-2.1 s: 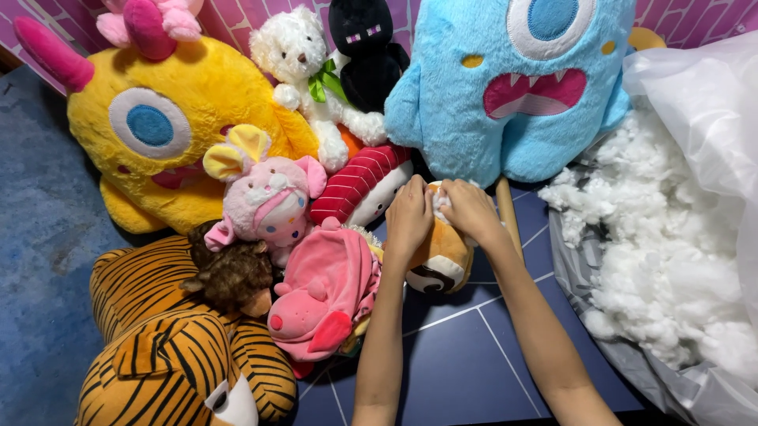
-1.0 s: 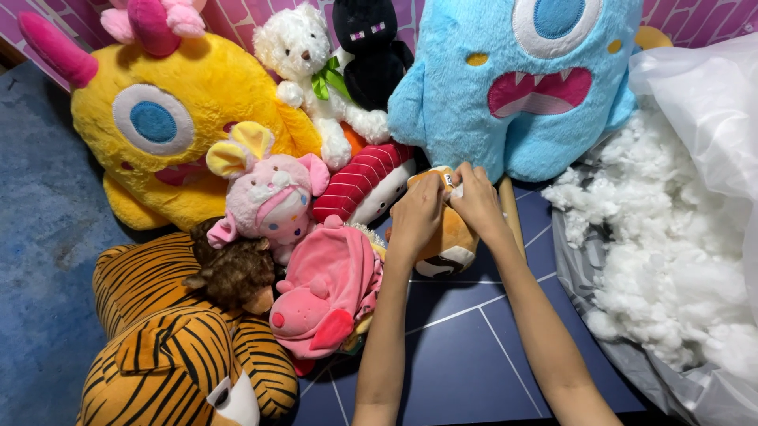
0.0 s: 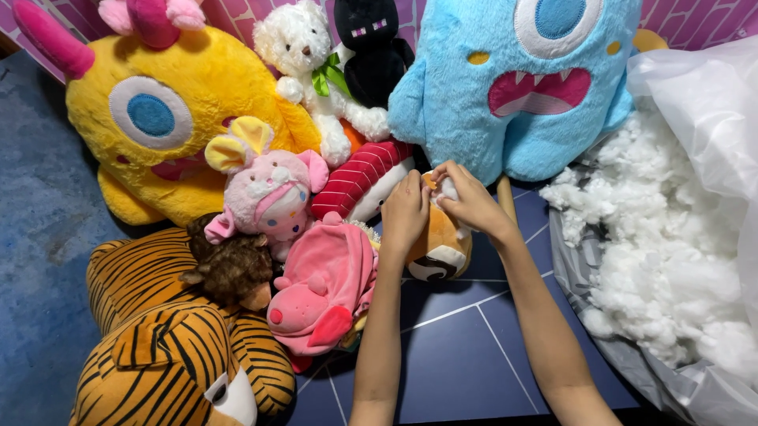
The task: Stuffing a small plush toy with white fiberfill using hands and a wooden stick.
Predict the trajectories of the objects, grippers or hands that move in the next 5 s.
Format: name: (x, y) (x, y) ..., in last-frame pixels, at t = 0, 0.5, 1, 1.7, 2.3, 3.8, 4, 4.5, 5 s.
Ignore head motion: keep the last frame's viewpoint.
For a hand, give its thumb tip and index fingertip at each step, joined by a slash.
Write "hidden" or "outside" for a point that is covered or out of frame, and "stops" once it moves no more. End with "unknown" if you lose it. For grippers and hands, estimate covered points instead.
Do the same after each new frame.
small orange plush toy: (439, 233) (437, 231) (440, 230) (446, 231) (441, 217) (448, 217) (448, 224) stops
clump of white fiberfill: (450, 193) (455, 202) (452, 208) (460, 191) (447, 199) (460, 202) (451, 189) (438, 192) (458, 190)
left hand: (427, 189)/(421, 190) (419, 187)/(414, 189) (424, 186)/(419, 189) (450, 189)/(443, 192) (420, 176)/(417, 180) (428, 179)/(426, 184) (430, 182)/(427, 185) (422, 182)/(419, 184) (450, 183)/(441, 188)
right hand: (440, 205)/(434, 181) (460, 170)/(464, 154) (444, 203)/(437, 188) (463, 192)/(462, 195) (456, 196)/(448, 179) (464, 211)/(470, 198) (452, 193)/(457, 180) (442, 202)/(445, 204) (459, 199)/(461, 178)

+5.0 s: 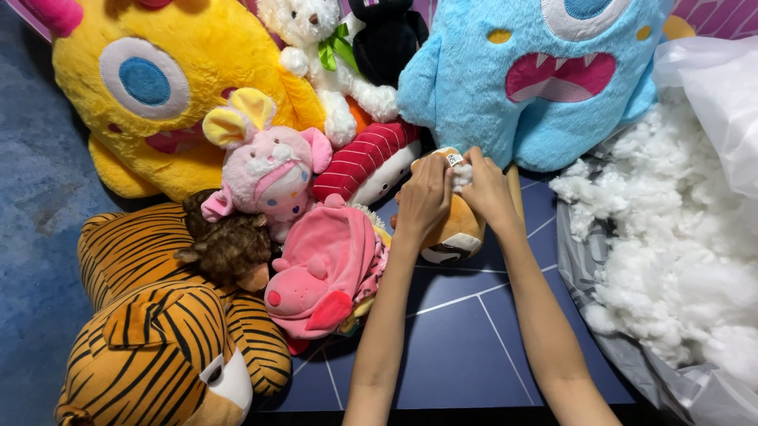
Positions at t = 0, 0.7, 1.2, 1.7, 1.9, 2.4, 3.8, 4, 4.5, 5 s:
clump of white fiberfill: hidden hidden hidden hidden hidden hidden (586, 206) (546, 192) (454, 179) (446, 174)
left hand: (454, 168)/(445, 174) (443, 166)/(437, 174) (446, 168)/(439, 176) (441, 170)/(436, 175) (442, 170)/(437, 176) (443, 173)/(437, 178) (440, 178)/(439, 177) (437, 177)/(434, 177) stops
right hand: (461, 186)/(465, 164) (472, 197)/(463, 177) (463, 187)/(466, 165) (460, 189)/(444, 171) (453, 187)/(450, 169) (459, 183)/(463, 172) (593, 212)/(582, 200) (556, 205)/(544, 189) (462, 195)/(457, 168) (450, 188)/(458, 172)

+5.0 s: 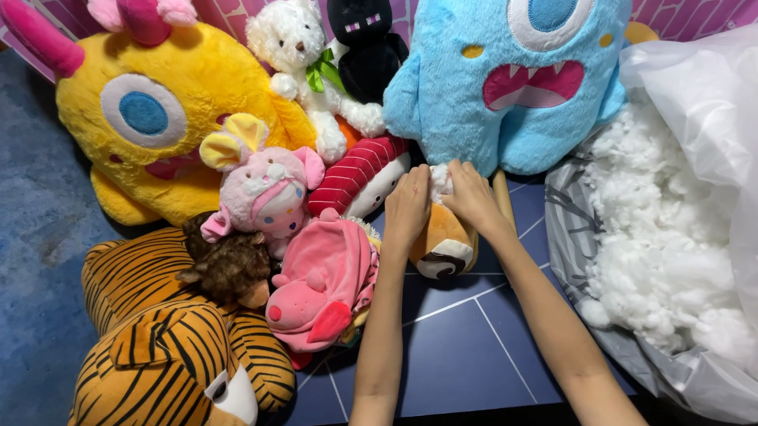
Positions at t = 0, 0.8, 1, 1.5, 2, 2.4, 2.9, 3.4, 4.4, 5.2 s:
clump of white fiberfill: (441, 182) (451, 186) (452, 185) (437, 190) (460, 195) (446, 197) (446, 186) (438, 184) stops
right hand: (445, 196)/(452, 180) (443, 196)/(449, 177) (440, 196)/(442, 152) (441, 200)/(441, 197) (460, 214)/(458, 167) (455, 205)/(447, 198) (446, 188)/(456, 177) (493, 191)/(486, 182) (434, 197)/(437, 197) (439, 193)/(437, 180)

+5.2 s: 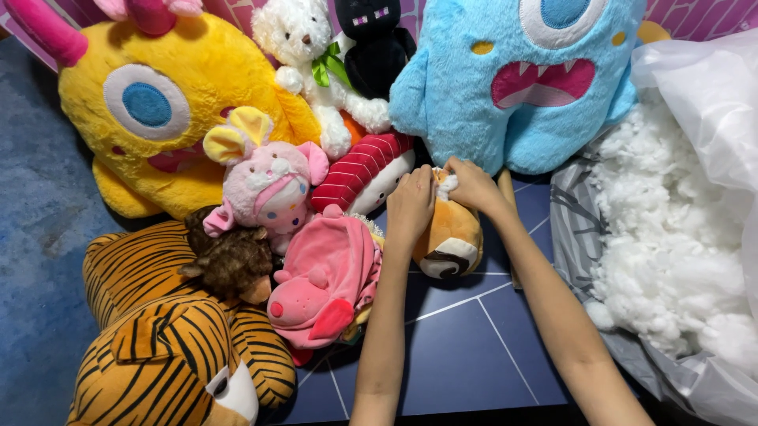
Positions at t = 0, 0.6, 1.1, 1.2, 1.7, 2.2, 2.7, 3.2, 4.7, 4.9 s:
small orange plush toy: (448, 230) (450, 230) (453, 228) (452, 228) (456, 226) (456, 230) (464, 227) (465, 225) (459, 226) (458, 226)
right hand: (449, 192)/(446, 178) (452, 195)/(453, 177) (451, 193)/(449, 177) (445, 193)/(451, 178) (454, 193)/(453, 180) (451, 195)/(461, 183) (587, 278)/(603, 235) (604, 211)/(636, 175) (534, 230)/(539, 197) (545, 248)/(535, 209)

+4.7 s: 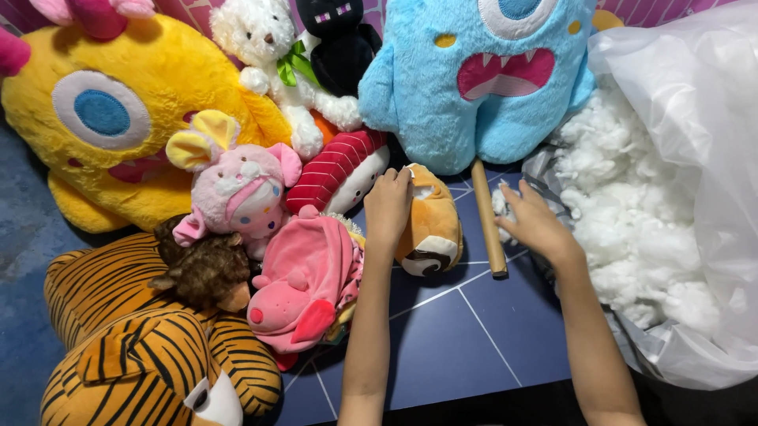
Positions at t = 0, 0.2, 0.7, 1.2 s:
clump of white fiberfill: (505, 209) (504, 205) (506, 208) (435, 192)
right hand: (500, 219)/(503, 187) (511, 236)/(500, 199) (511, 213)/(499, 203) (443, 196)/(429, 176)

